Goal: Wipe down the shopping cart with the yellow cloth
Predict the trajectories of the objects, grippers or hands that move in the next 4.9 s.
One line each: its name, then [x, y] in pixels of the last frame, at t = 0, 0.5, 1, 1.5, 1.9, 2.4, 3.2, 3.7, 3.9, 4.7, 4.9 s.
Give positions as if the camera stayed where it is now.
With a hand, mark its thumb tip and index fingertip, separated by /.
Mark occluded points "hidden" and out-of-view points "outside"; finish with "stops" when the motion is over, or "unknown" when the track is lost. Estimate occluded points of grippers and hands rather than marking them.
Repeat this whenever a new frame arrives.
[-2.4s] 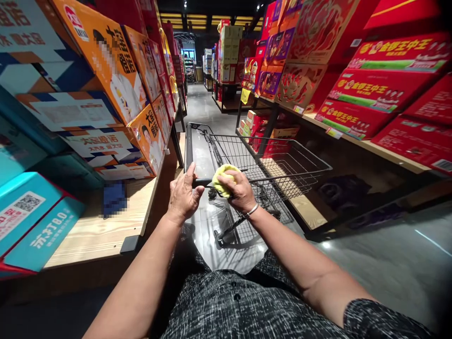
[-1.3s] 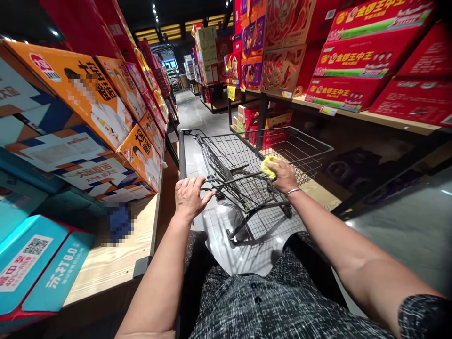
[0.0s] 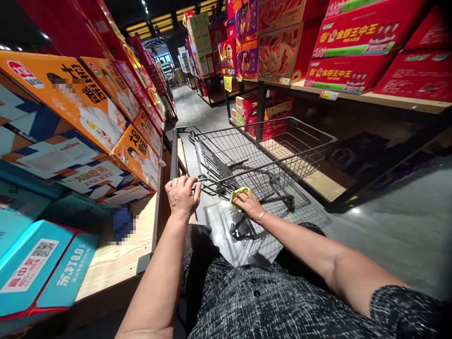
black wire shopping cart: [247, 168] [247, 166] [248, 163] [245, 163] [244, 163] [242, 163] [240, 167] [228, 169] [223, 169] [217, 169] [217, 169]
yellow cloth: [239, 194] [240, 196] [237, 179] [250, 195] [253, 190] [254, 182] [219, 179] [273, 158] [261, 162] [276, 158] [261, 167]
left hand: [200, 182]/[199, 178] [218, 182]/[216, 182] [217, 180]/[214, 184] [215, 181]/[214, 185] [215, 182]/[213, 186] [212, 185]/[211, 188] [209, 188]/[208, 191] [195, 187]/[192, 191] [194, 188]/[192, 188] [212, 184]/[211, 181] [212, 180]/[211, 181]
right hand: [238, 203]/[231, 201] [239, 201]/[235, 203] [238, 189]/[229, 183] [251, 199]/[246, 198] [257, 192]/[254, 189] [257, 193]/[249, 188] [224, 191]/[212, 179] [276, 166]/[269, 158] [262, 171]/[254, 162] [275, 168]/[269, 158] [260, 178]/[254, 166]

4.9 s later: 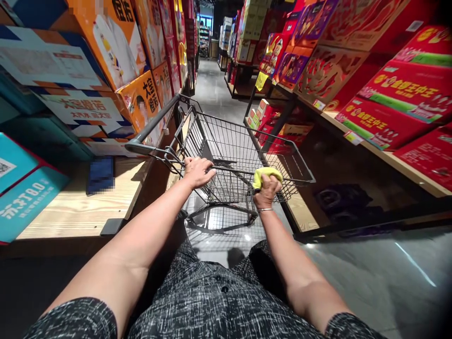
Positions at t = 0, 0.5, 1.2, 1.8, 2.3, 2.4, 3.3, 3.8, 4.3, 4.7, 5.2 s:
black wire shopping cart: [225, 160] [225, 159] [227, 157] [228, 157] [230, 157] [229, 156] [226, 154] [230, 154] [230, 152] [233, 151] [235, 149]
yellow cloth: [266, 176] [233, 186] [224, 171] [256, 166] [251, 185] [261, 175] [299, 174] [251, 166] [295, 176] [257, 184] [260, 176]
left hand: [215, 169]/[213, 170] [216, 170]/[213, 168] [217, 163]/[213, 167] [214, 159]/[210, 164] [219, 167]/[213, 162] [224, 171]/[222, 161] [237, 175]/[233, 167] [237, 174]/[234, 168] [236, 170]/[235, 166] [234, 166]/[233, 162] [243, 174]/[250, 161]
right hand: [260, 187]/[260, 173] [231, 195]/[225, 192] [220, 185]/[214, 181] [251, 177]/[247, 171] [251, 194]/[244, 189] [260, 185]/[255, 177] [295, 183]/[290, 172] [250, 176]/[244, 166] [289, 185]/[288, 173] [256, 193]/[248, 188] [254, 185]/[249, 179]

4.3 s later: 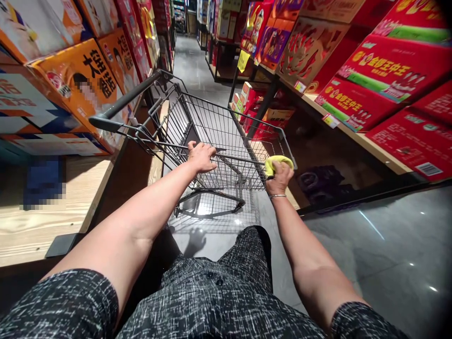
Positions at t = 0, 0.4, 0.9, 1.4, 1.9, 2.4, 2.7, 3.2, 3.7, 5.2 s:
black wire shopping cart: [207, 143] [211, 141] [212, 139] [212, 140] [212, 139] [210, 138] [209, 138] [210, 135] [214, 133] [215, 137]
yellow cloth: [276, 164] [240, 174] [241, 167] [241, 185] [248, 180] [253, 171] [267, 167] [260, 160] [251, 151] [246, 192]
left hand: [215, 163]/[214, 158] [213, 158]/[212, 154] [223, 165]/[230, 151] [220, 165]/[229, 153] [220, 166]/[229, 153] [227, 163]/[229, 155] [225, 157]/[229, 155] [228, 155]/[229, 153] [227, 145]/[228, 148] [240, 167]/[241, 163]
right hand: [270, 174]/[269, 162] [239, 184]/[231, 179] [237, 176]/[231, 170] [239, 193]/[233, 190] [248, 189]/[242, 180] [250, 182]/[244, 173] [260, 179]/[257, 165] [257, 171]/[252, 162] [249, 162]/[245, 149] [242, 200]/[235, 196]

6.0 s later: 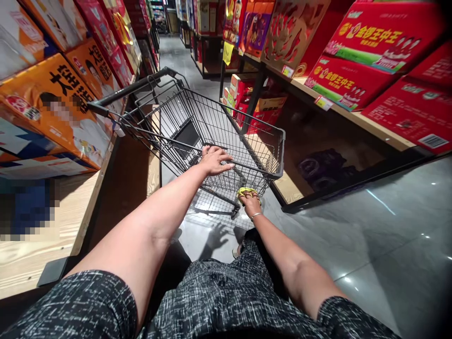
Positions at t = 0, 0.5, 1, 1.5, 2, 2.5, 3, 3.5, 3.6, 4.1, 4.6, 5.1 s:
black wire shopping cart: [203, 138] [203, 139] [201, 138] [199, 139] [201, 137] [205, 134] [211, 130] [216, 129] [217, 129] [218, 130] [217, 130] [216, 133]
yellow cloth: [247, 193] [265, 184] [253, 189] [252, 165] [272, 169] [272, 169] [260, 173] [245, 195] [245, 195] [248, 189] [242, 201] [241, 182]
left hand: [233, 165]/[232, 162] [233, 171]/[232, 161] [232, 171]/[232, 161] [233, 172]/[232, 163] [233, 170]/[232, 162] [232, 158]/[232, 159] [238, 173]/[251, 166] [227, 172]/[243, 163] [228, 172]/[243, 163] [236, 170]/[240, 164] [231, 170]/[234, 166] [219, 173]/[221, 169]
right hand: [245, 201]/[237, 196] [263, 196]/[255, 187] [258, 200]/[248, 190] [253, 178]/[245, 162] [282, 175]/[267, 169] [277, 177]/[268, 171] [258, 187]/[249, 176] [240, 203]/[234, 198] [239, 204]/[233, 201] [249, 202]/[241, 191] [243, 211]/[238, 201] [238, 197]/[234, 187]

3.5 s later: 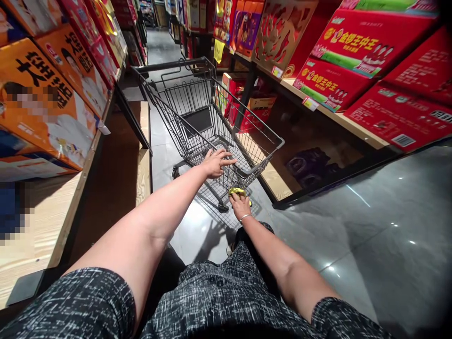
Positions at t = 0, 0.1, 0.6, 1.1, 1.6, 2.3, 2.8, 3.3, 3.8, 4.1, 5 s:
black wire shopping cart: [209, 127] [210, 127] [211, 128] [210, 128] [209, 131] [207, 135] [207, 137] [207, 139] [208, 138] [208, 138] [207, 141]
yellow cloth: [238, 193] [238, 193] [241, 187] [235, 200] [235, 180] [234, 177] [230, 175] [209, 198] [215, 194] [218, 188] [245, 176]
left hand: [220, 171]/[236, 162] [222, 171]/[236, 162] [229, 169]/[234, 162] [224, 169]/[227, 165] [213, 172]/[215, 168] [205, 166]/[205, 173] [212, 176]/[216, 181] [204, 180]/[204, 184] [200, 180]/[200, 183] [198, 178]/[200, 179] [189, 176]/[190, 182]
right hand: [233, 201]/[227, 196] [233, 202]/[227, 199] [243, 200]/[235, 189] [236, 209]/[231, 200] [232, 195]/[227, 185] [239, 188]/[228, 178] [234, 185]/[225, 172] [210, 210]/[200, 205] [211, 205]/[204, 200] [216, 199]/[208, 193] [243, 186]/[234, 176]

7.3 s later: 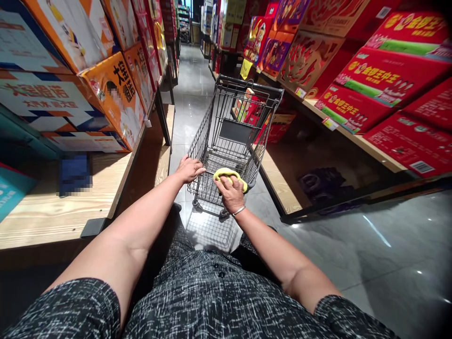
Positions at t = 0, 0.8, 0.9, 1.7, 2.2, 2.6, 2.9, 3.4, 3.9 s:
black wire shopping cart: [230, 144] [228, 145] [228, 144] [226, 146] [224, 145] [220, 145] stops
yellow cloth: [228, 177] [229, 202] [228, 205] [221, 198] [222, 177] [250, 147] [227, 168] [217, 178] [209, 193]
left hand: [206, 169]/[203, 172] [215, 177]/[217, 175] [214, 176]/[216, 175] [214, 179]/[217, 176] [209, 176]/[210, 177] [210, 176]/[207, 177] [207, 175]/[204, 176] [203, 172]/[207, 175] [205, 172]/[203, 177]
right hand: [222, 186]/[214, 180] [224, 212]/[218, 210] [223, 214]/[217, 213] [219, 207]/[213, 205] [220, 193]/[209, 187] [249, 159]/[242, 149] [229, 179]/[220, 167] [216, 190]/[210, 181] [210, 202]/[203, 198]

